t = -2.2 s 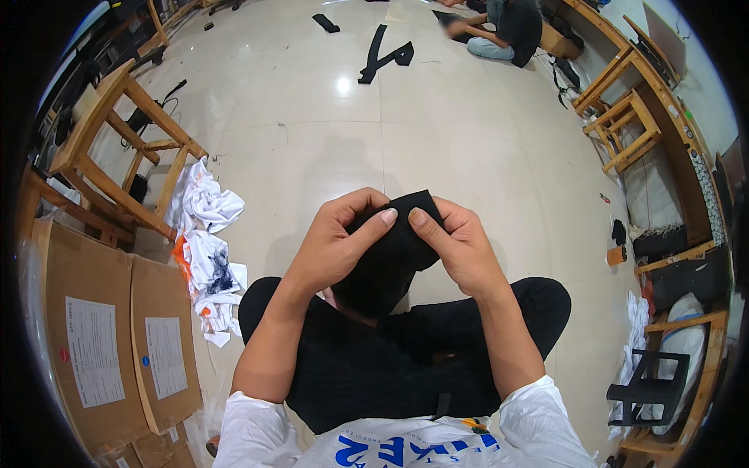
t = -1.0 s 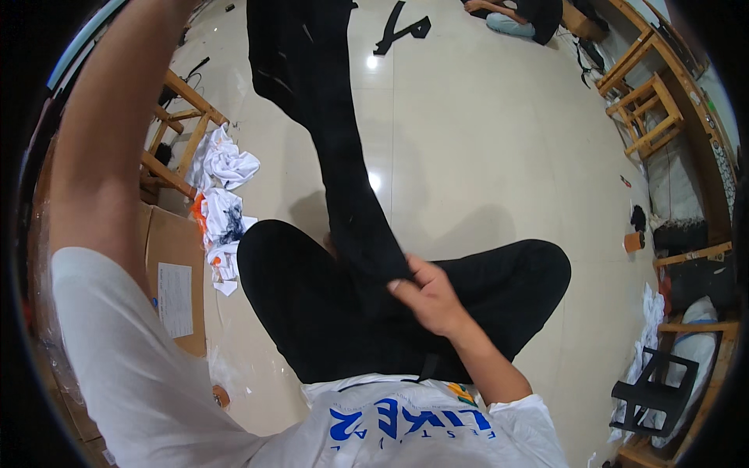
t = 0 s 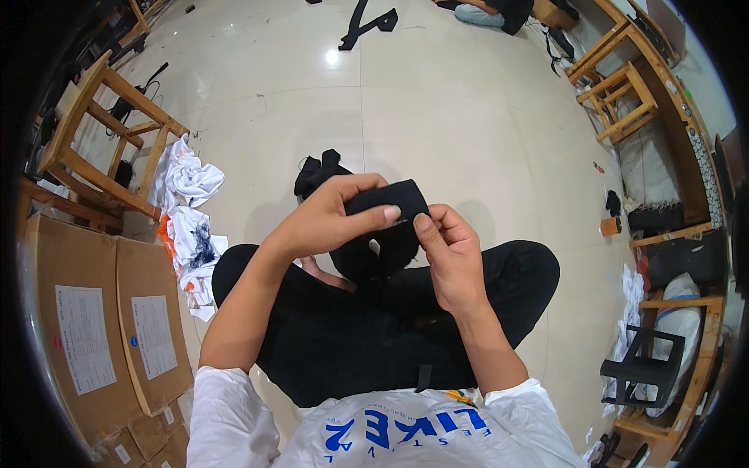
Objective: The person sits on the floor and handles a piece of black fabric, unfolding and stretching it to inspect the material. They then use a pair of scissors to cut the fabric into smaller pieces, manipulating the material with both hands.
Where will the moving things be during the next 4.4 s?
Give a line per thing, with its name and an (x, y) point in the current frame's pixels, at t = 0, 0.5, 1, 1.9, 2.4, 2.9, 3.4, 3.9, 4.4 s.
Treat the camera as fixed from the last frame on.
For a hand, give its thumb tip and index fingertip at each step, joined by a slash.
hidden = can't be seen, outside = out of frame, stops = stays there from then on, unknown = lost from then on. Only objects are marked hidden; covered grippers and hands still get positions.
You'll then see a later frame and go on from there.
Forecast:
long black fabric strip: (374, 240) (378, 246) (383, 248) (384, 247) (362, 266) (351, 258) (354, 251) (349, 236) (354, 233)
left hand: (400, 215)/(388, 215) (405, 210)/(400, 218) (405, 215)/(401, 224) (413, 227)/(409, 232) (403, 235)/(400, 235) (400, 214)/(394, 211) (392, 194)/(387, 196) (369, 167)/(368, 173) (364, 167)/(365, 176)
right hand: (420, 220)/(413, 217) (421, 223)/(416, 216) (423, 226)/(416, 227) (428, 223)/(422, 228) (474, 238)/(468, 240) (500, 310)/(506, 306) (576, 274)/(576, 273) (552, 327)/(543, 327) (543, 331)/(503, 319)

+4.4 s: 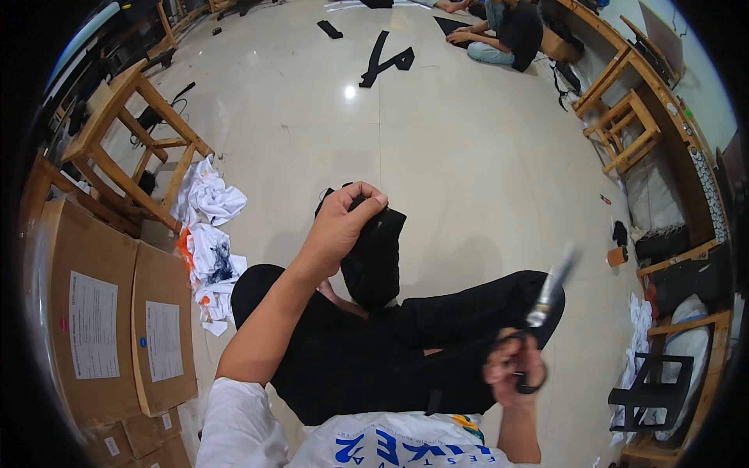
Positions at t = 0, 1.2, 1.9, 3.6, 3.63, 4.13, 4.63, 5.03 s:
long black fabric strip: (372, 257) (380, 256) (381, 261) (370, 270) (370, 270) (386, 292) (390, 284) (393, 288)
black-handled scissors: (536, 322) (400, 300) (411, 302) (502, 396) (502, 396) hidden hidden hidden
left hand: (384, 198)/(384, 206) (390, 212)/(384, 216) (391, 213)/(385, 217) (418, 276)/(433, 249) (420, 276)/(435, 249) (421, 264)/(431, 238) (425, 254)/(424, 252) (423, 259)/(417, 257)
right hand: (547, 351)/(509, 342) (403, 330)/(392, 344) (404, 327)/(404, 342) (518, 374)/(519, 381) (527, 366)/(528, 371) (414, 287)/(417, 285) (429, 270)/(428, 277) (423, 274)/(427, 280)

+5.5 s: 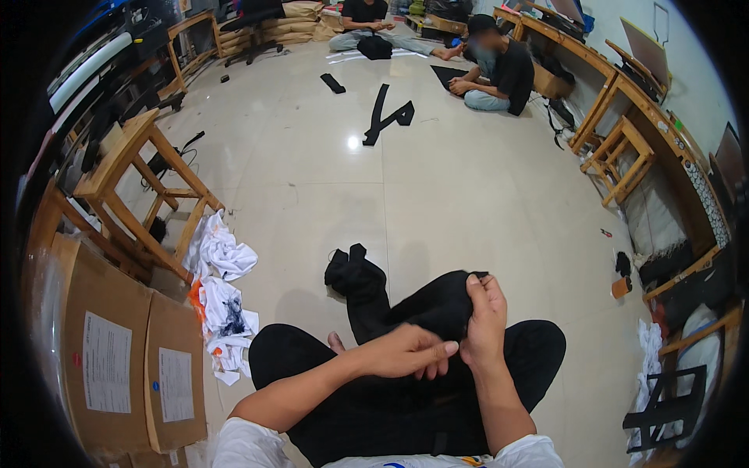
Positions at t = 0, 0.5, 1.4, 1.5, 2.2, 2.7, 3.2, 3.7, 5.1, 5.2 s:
long black fabric strip: (415, 310) (393, 292) (389, 306) (386, 312) (383, 298) (379, 300) (380, 302) (377, 302) (370, 293) (371, 294)
left hand: (451, 350)/(437, 369) (414, 287)/(420, 290) (354, 318)/(381, 302) (381, 319)/(417, 305) (413, 294)/(417, 306) (409, 296)/(412, 300) (413, 300)/(416, 305) (406, 298)/(411, 301) (395, 295)/(407, 297) (394, 295)/(405, 295)
right hand: (474, 276)/(470, 285) (442, 305)/(436, 302) (429, 304)/(423, 307) (422, 313)/(415, 314) (436, 293)/(430, 308) (419, 312)/(418, 314) (419, 313)/(419, 317) (420, 315)/(418, 316) (435, 352)/(437, 351) (444, 360)/(445, 358)

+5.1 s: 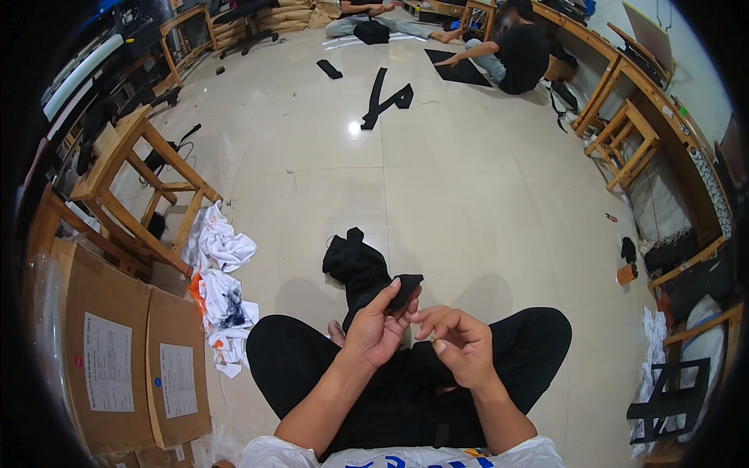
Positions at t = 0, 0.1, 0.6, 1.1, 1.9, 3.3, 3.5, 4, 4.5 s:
long black fabric strip: (367, 281) (369, 281) (370, 282) (373, 282) (375, 278) (397, 297) (383, 290) (383, 300) (398, 312)
left hand: (394, 282)/(406, 284) (393, 282)/(404, 282) (394, 282)/(403, 280) (391, 280)/(397, 278) (367, 271)/(370, 264) (436, 272)/(445, 269) (417, 267)/(424, 263) (421, 287)/(429, 288) (465, 332)/(472, 326)
right hand: (435, 342)/(437, 341) (444, 351)/(445, 349) (483, 394)/(485, 395) (517, 383)/(514, 385) (470, 358)/(489, 382) (449, 344)/(453, 324) (506, 325)/(490, 329) (494, 282)/(483, 289) (471, 275)/(480, 299)

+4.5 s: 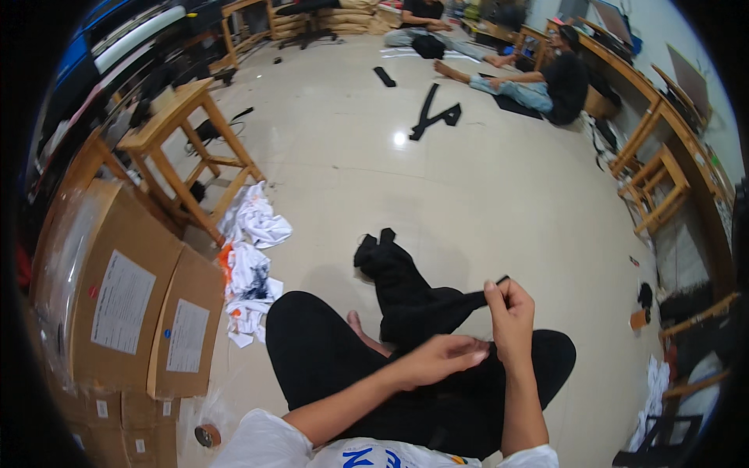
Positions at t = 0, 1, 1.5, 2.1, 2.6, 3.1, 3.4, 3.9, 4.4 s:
long black fabric strip: (419, 307) (455, 287) (462, 287) (456, 320) (413, 285) (433, 305) (418, 321) (387, 317) (413, 306)
left hand: (476, 337)/(484, 333) (461, 272)/(466, 268) (465, 308)/(456, 305) (434, 300)/(421, 292) (406, 260)/(393, 249) (376, 305)/(356, 276) (348, 308)/(327, 278) (314, 287)/(289, 264) (396, 253)/(389, 245)
right hand: (491, 283)/(495, 307) (515, 262)/(534, 288) (562, 278)/(579, 313) (683, 314)/(679, 302) (558, 320)/(571, 326) (636, 312)/(638, 332) (714, 347)/(712, 339) (704, 372)/(701, 370) (527, 352)/(547, 295)

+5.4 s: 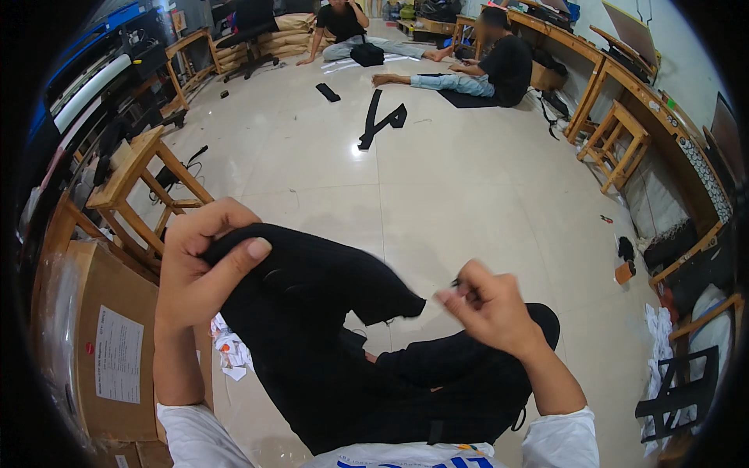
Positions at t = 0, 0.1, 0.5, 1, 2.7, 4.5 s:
long black fabric strip: (304, 287) (305, 287) (288, 284) (383, 326) (416, 307) (449, 378)
left hand: (267, 242)/(255, 245) (261, 240)/(250, 244) (245, 230)/(237, 234) (307, 335)/(288, 317) (181, 350)/(153, 324) (496, 370)/(486, 358)
right hand: (448, 295)/(465, 294) (431, 317)/(455, 310) (487, 320)/(488, 333) (595, 213)/(589, 245) unknown

